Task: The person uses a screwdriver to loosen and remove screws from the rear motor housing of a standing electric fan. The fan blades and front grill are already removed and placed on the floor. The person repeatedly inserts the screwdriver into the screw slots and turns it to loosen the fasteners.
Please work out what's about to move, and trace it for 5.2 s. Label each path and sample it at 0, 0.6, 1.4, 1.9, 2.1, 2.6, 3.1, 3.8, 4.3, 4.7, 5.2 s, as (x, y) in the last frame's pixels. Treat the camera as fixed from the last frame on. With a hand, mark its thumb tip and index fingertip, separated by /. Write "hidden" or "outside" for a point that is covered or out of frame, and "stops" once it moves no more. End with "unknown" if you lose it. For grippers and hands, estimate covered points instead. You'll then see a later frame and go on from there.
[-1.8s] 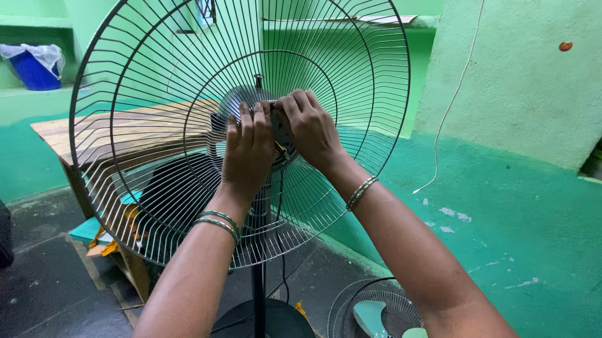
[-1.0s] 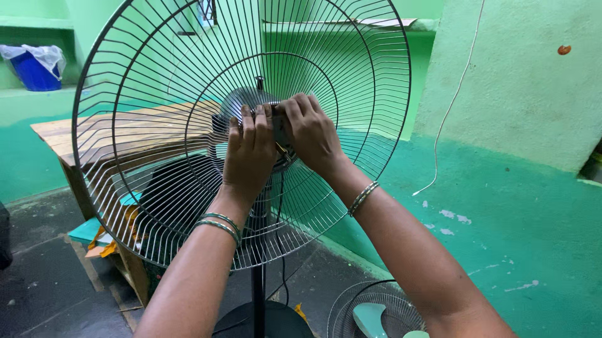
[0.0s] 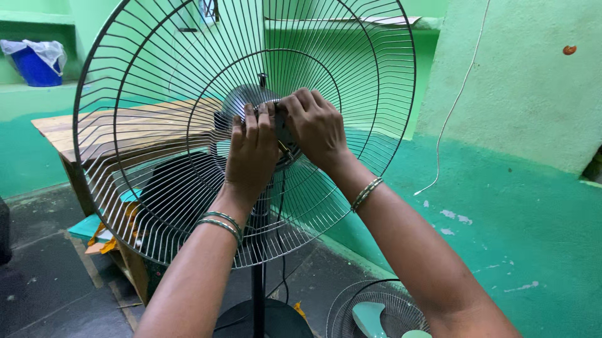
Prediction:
small metal screw: (277, 103) (277, 106) (289, 109) stops
left hand: (274, 133)/(266, 109) (272, 136)/(266, 108) (289, 292)/(281, 258) (292, 328)/(275, 295) outside/(270, 331) outside outside stops
right hand: (283, 110)/(288, 103) (282, 103)/(291, 105) (292, 279)/(295, 275) (294, 315)/(296, 312) (300, 336)/(305, 332) outside outside outside outside stops

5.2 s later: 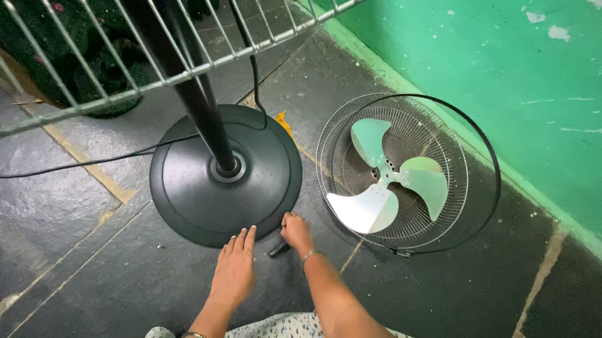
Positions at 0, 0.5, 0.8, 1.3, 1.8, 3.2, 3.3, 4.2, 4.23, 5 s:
small metal screw: hidden (233, 222) (206, 248) (242, 86) hidden hidden hidden hidden hidden hidden
left hand: (248, 258)/(250, 227) (221, 226)/(235, 222) (199, 221)/(227, 238) unknown
right hand: (284, 226)/(284, 222) (235, 218)/(231, 213) (211, 252)/(209, 242) unknown

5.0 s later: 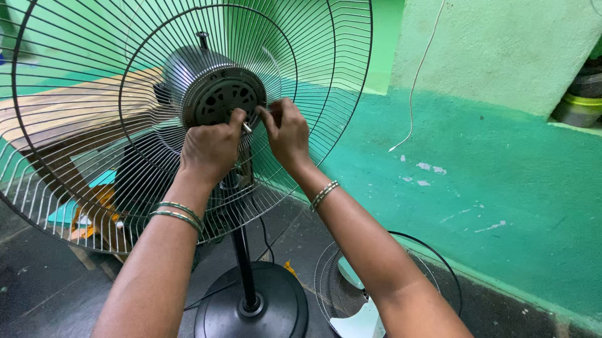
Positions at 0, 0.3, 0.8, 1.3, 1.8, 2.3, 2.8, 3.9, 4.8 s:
right hand: (260, 108)/(270, 111) (264, 104)/(269, 103) (263, 105)/(269, 102) (262, 106)/(270, 107) (263, 105)/(272, 107) (265, 99)/(274, 104) (268, 103)/(269, 98) stops

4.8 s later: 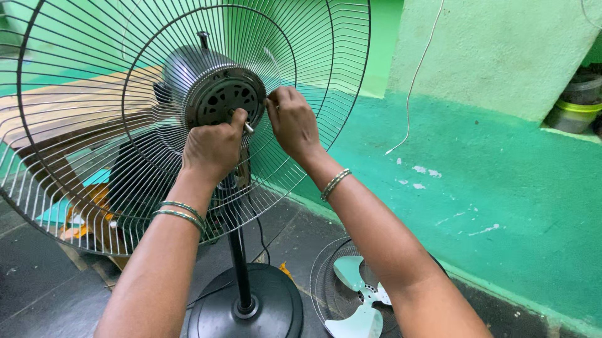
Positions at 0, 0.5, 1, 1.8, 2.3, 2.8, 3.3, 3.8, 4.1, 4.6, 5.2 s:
small metal screw: hidden hidden hidden hidden hidden hidden hidden hidden hidden (263, 129) (202, 123)
left hand: (232, 129)/(239, 110) (232, 129)/(240, 110) (234, 130)/(239, 112) (234, 128)/(240, 111) (231, 128)/(239, 108) (229, 139)/(228, 108) (181, 164)/(225, 181) (200, 179)/(217, 173) (218, 180)/(214, 159) (264, 168)/(256, 146) (269, 151)/(266, 119)
right hand: (266, 103)/(273, 100) (265, 100)/(273, 99) (264, 106)/(272, 103) (267, 106)/(273, 102) (263, 104)/(272, 98) (245, 133)/(246, 124) (222, 213)/(214, 199) (236, 219)/(235, 220) (248, 212)/(246, 211) (261, 131)/(264, 129) (203, 127)/(206, 120)

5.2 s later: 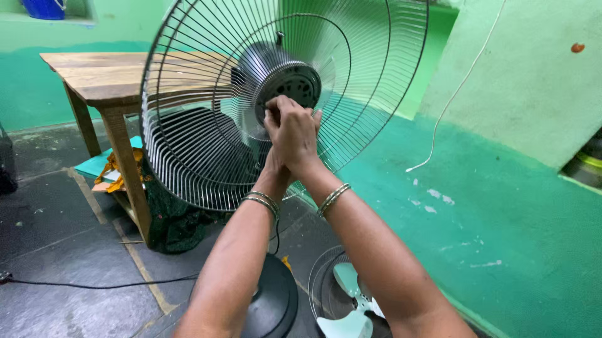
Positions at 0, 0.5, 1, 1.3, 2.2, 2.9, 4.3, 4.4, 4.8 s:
left hand: (310, 144)/(314, 116) (303, 135)/(306, 127) (311, 131)/(306, 122) (311, 128)/(303, 118) (314, 137)/(308, 118) (313, 126)/(305, 117) (317, 130)/(304, 121) stops
right hand: (268, 111)/(271, 106) (263, 111)/(270, 108) (259, 103)/(272, 112) (262, 107)/(274, 112) (262, 106)/(272, 104) (260, 102)/(270, 105) (263, 107)/(274, 110) stops

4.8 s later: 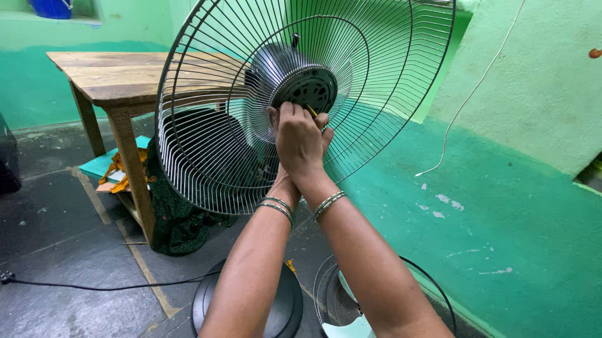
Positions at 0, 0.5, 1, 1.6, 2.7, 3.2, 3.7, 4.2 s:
left hand: (330, 132)/(317, 122) (332, 130)/(319, 121) (329, 133)/(317, 120) (330, 132)/(318, 123) (332, 132)/(321, 122) (333, 132)/(321, 119) (333, 135)/(321, 124) (324, 168)/(335, 145)
right hand: (274, 110)/(286, 111) (270, 113)/(283, 108) (275, 112)/(283, 109) (274, 111)/(286, 113) (283, 122)/(297, 120) (280, 127)/(291, 122) (295, 128)/(301, 123) (332, 156)/(337, 151)

